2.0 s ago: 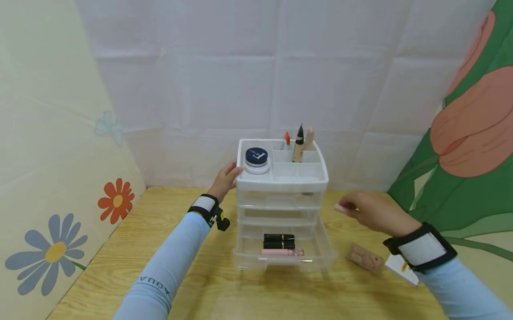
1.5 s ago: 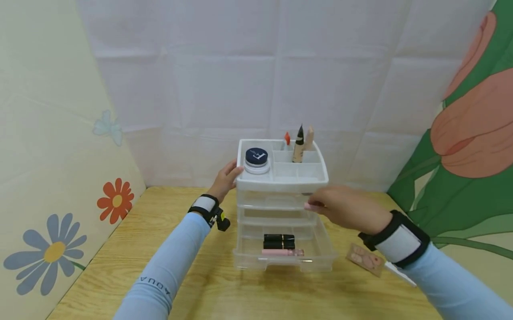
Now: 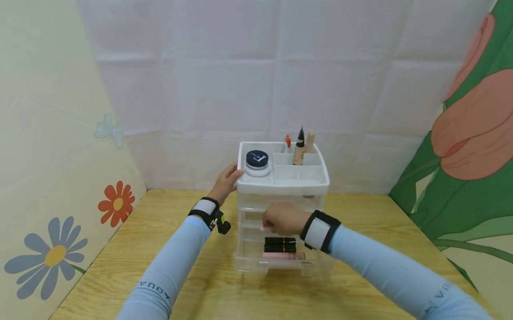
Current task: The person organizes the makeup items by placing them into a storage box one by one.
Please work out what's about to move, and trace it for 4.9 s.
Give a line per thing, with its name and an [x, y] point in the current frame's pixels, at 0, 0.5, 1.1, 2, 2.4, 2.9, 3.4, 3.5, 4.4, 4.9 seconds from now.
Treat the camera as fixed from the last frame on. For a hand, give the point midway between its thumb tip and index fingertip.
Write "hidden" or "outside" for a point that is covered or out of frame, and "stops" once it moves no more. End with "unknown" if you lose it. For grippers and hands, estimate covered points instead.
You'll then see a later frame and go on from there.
pink lip gloss tube: [269, 228] [269, 232] [270, 233] [280, 233] stops
right hand: [277, 232] [277, 236] [278, 235] [282, 230] [288, 230] [295, 253] [295, 265] stops

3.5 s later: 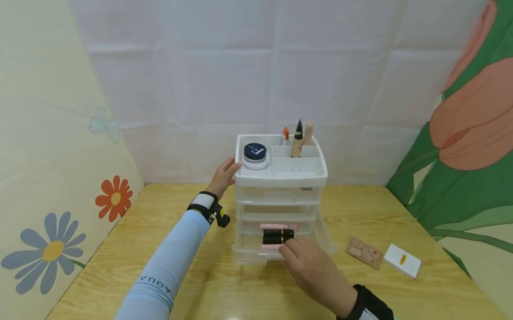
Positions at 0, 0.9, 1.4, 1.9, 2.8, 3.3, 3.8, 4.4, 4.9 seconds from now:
clear plastic drawer: [284, 243] [284, 243] [284, 243] [285, 241] [284, 235] [282, 227] [280, 219] [279, 212] [278, 210]
right hand: [294, 256] [295, 255] [295, 255] [299, 250] [299, 241] [293, 232] [292, 220] [290, 213] [289, 209]

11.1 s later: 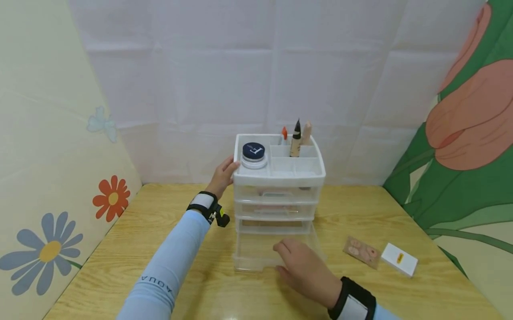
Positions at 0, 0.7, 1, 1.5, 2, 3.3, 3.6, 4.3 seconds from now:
pink eyeshadow palette: [362, 252] [358, 248] [357, 248] [354, 246] [354, 246] [348, 237] [337, 231] [286, 230]
right hand: [287, 259] [330, 235] [345, 237] [360, 242] [363, 251] [356, 242] [347, 235] [300, 235]

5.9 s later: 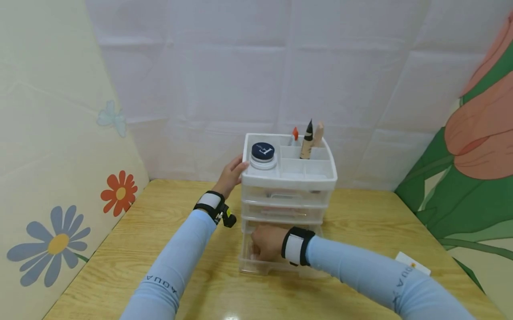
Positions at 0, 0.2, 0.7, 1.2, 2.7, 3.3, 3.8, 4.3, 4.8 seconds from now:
white case with gold label: [413, 265] [413, 265] [413, 265] [413, 265] [413, 265] hidden hidden [402, 265] [367, 241]

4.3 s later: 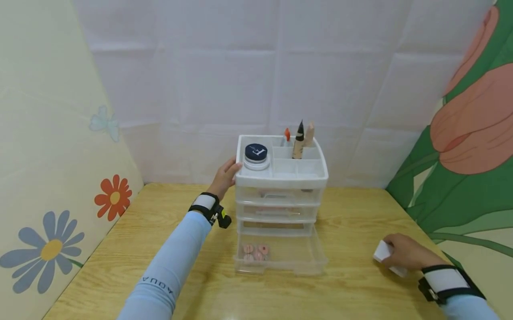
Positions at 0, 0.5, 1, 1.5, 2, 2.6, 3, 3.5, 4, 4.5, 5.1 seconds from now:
white case with gold label: [390, 257] [356, 234] [316, 228] [295, 236] [296, 244] [298, 249] stops
right hand: [392, 254] [361, 234] [320, 226] [303, 237] [299, 244] [306, 253] [307, 254] [306, 254] [301, 242] [289, 257] [292, 266]

